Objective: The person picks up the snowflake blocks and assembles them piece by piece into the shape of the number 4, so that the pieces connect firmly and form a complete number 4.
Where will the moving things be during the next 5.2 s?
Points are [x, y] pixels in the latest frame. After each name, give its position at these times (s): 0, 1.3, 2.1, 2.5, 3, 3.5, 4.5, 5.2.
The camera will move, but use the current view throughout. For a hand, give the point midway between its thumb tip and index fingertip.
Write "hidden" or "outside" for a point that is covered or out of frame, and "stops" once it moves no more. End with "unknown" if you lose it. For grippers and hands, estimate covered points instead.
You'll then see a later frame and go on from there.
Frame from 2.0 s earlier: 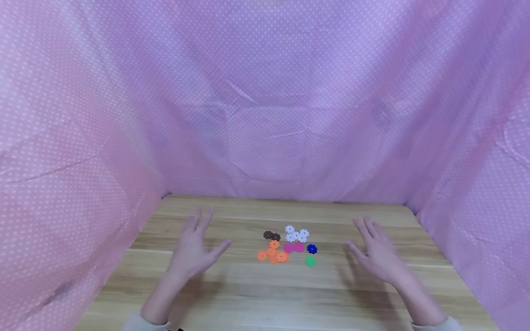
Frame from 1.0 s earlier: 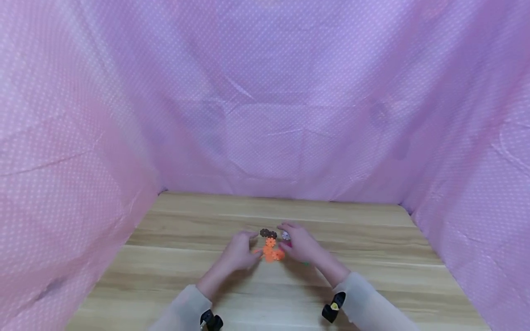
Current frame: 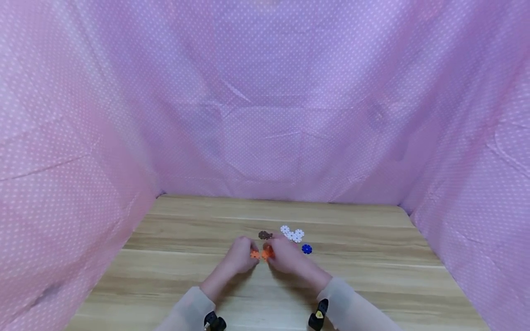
orange snowflake block: [255, 255] [257, 225] [263, 228] [265, 228] [269, 228] [262, 221] stops
orange snowflake block: [267, 250] [268, 223] [270, 227] [272, 228] [274, 228] [269, 220] stops
left hand: [255, 261] [255, 227] [262, 231] [263, 231] [266, 231] [259, 226] stops
right hand: [264, 257] [268, 222] [271, 226] [272, 227] [274, 227] [292, 221] [304, 250] [304, 245]

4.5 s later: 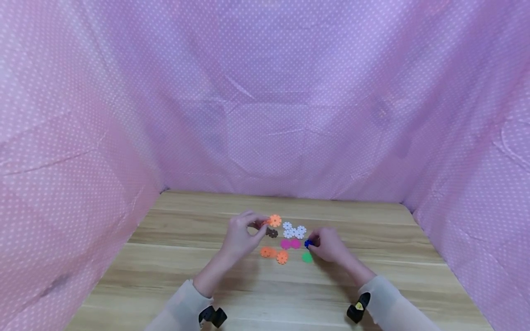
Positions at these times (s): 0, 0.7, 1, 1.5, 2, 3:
orange snowflake block: [267, 222] [266, 221] [266, 218] [272, 218] [271, 218] [275, 213]
orange snowflake block: [275, 221] [274, 220] [274, 218] [279, 219] [278, 219] [282, 213]
blue snowflake block: [308, 244] [307, 239] [303, 218] [290, 214] [289, 215] [293, 208]
left hand: [265, 226] [265, 225] [265, 221] [271, 220] [270, 221] [273, 215]
right hand: [307, 248] [307, 242] [302, 222] [290, 216] [288, 217] [289, 210]

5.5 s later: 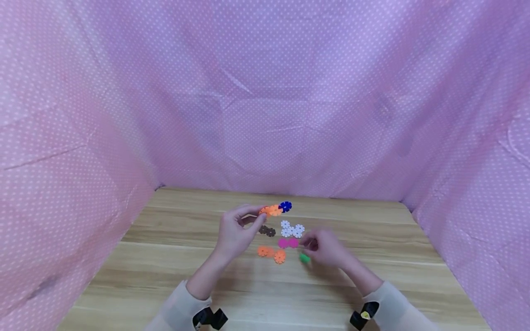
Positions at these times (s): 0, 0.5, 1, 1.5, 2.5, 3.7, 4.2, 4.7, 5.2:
green snowflake block: [306, 257] [304, 256] [306, 240] [306, 210] [298, 215] [301, 213] [299, 211] stops
right hand: [299, 252] [301, 261] [301, 245] [300, 210] [296, 213] [298, 210] [300, 205] [300, 222] [297, 239]

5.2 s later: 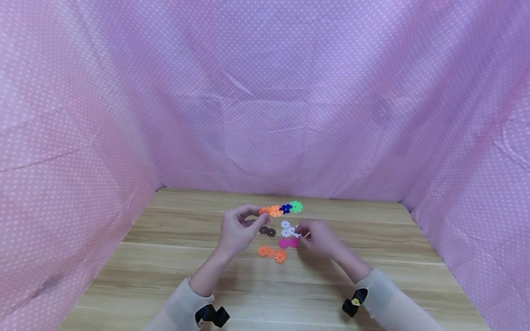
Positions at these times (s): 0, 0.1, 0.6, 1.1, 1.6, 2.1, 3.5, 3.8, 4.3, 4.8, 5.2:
magenta snowflake block: [293, 243] [293, 243] [295, 244] [299, 247] [301, 245] [309, 206] [306, 208] [306, 210] [303, 205] stops
right hand: [297, 238] [296, 240] [292, 250] [295, 251] [300, 247] [310, 208] [306, 210] [305, 212] [299, 215] [298, 220] [295, 223]

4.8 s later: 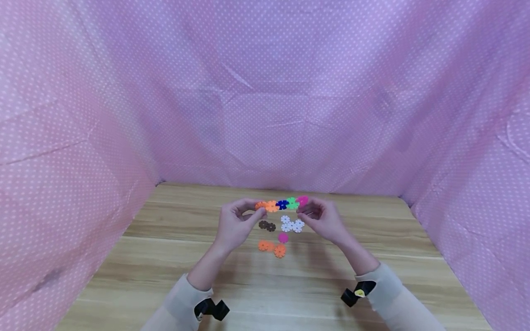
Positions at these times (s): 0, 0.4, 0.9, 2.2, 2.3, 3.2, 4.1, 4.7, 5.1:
magenta snowflake block: [283, 237] [283, 237] [283, 237] [283, 238] [283, 238] [287, 241] [291, 241] [295, 240] [300, 239]
right hand: [297, 215] [295, 218] [292, 223] [281, 245] [280, 245] [281, 246] [286, 246] [291, 244] [296, 242]

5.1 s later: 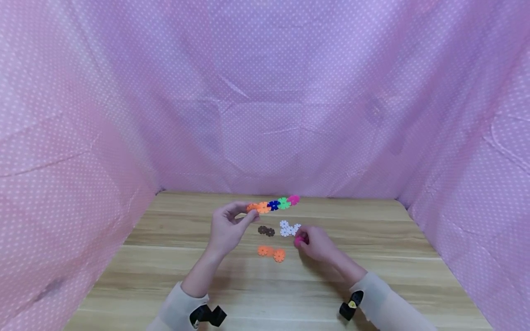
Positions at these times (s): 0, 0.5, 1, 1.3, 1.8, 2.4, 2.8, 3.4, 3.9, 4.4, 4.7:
magenta snowflake block: [298, 242] [305, 234] [305, 225] [305, 221] [306, 215] [305, 203] [306, 200] [303, 202] stops
right hand: [295, 246] [302, 239] [302, 229] [302, 226] [303, 219] [302, 204] [305, 199] [302, 200] stops

